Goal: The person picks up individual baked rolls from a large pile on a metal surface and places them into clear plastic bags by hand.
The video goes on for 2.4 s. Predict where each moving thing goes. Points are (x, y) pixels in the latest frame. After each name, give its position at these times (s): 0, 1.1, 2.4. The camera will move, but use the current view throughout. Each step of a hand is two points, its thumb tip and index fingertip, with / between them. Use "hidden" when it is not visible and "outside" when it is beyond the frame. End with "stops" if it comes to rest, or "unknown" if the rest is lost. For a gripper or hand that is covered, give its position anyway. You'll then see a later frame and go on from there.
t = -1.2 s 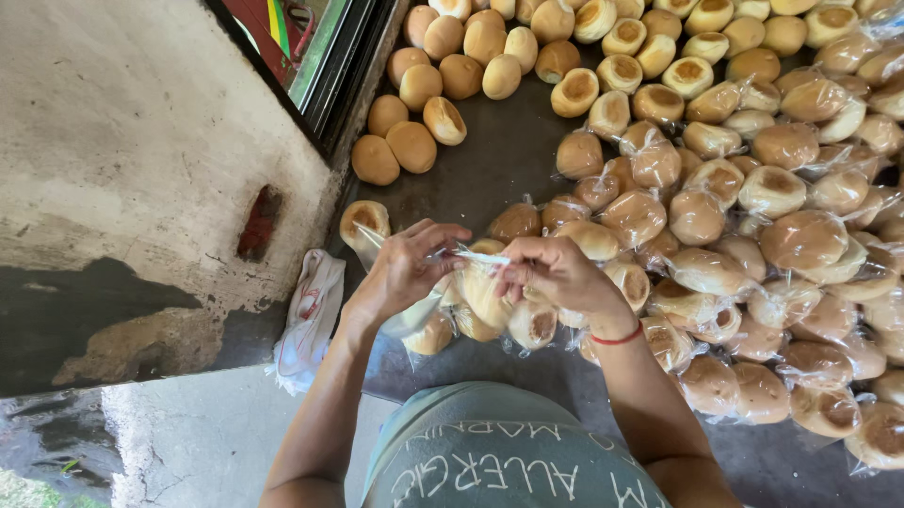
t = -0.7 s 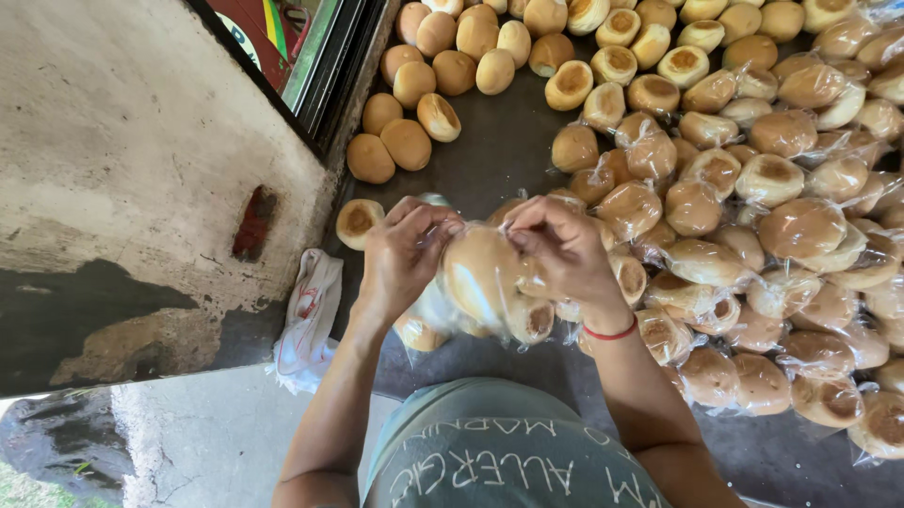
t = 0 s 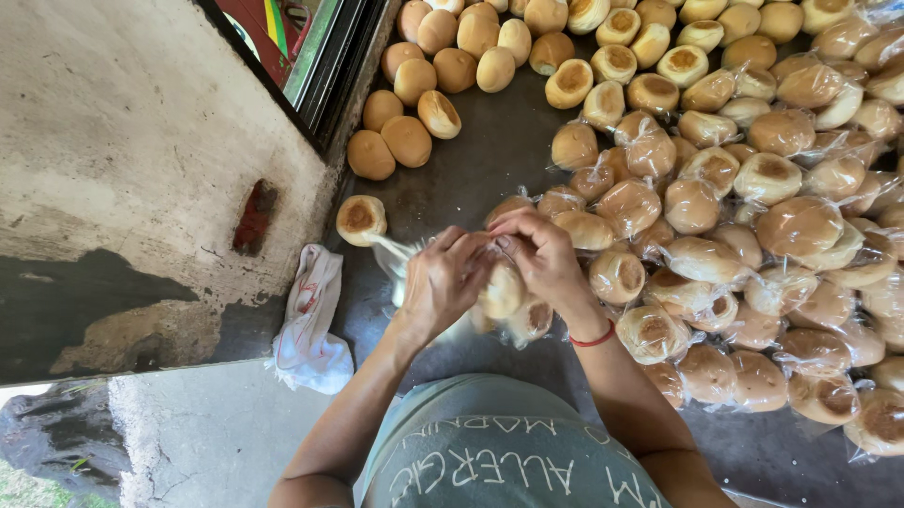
bread roll in clear plastic bag: (500, 286) (614, 193) (688, 132)
bunch of clear plastic bags: (407, 275) (498, 285) (376, 287)
round roll with browned base: (362, 219) (362, 219) (350, 201)
left hand: (488, 261)/(487, 240) (477, 234)/(467, 194) (337, 259)/(325, 251)
right hand: (501, 239)/(495, 235) (677, 187)/(677, 184) (359, 210)/(360, 193)

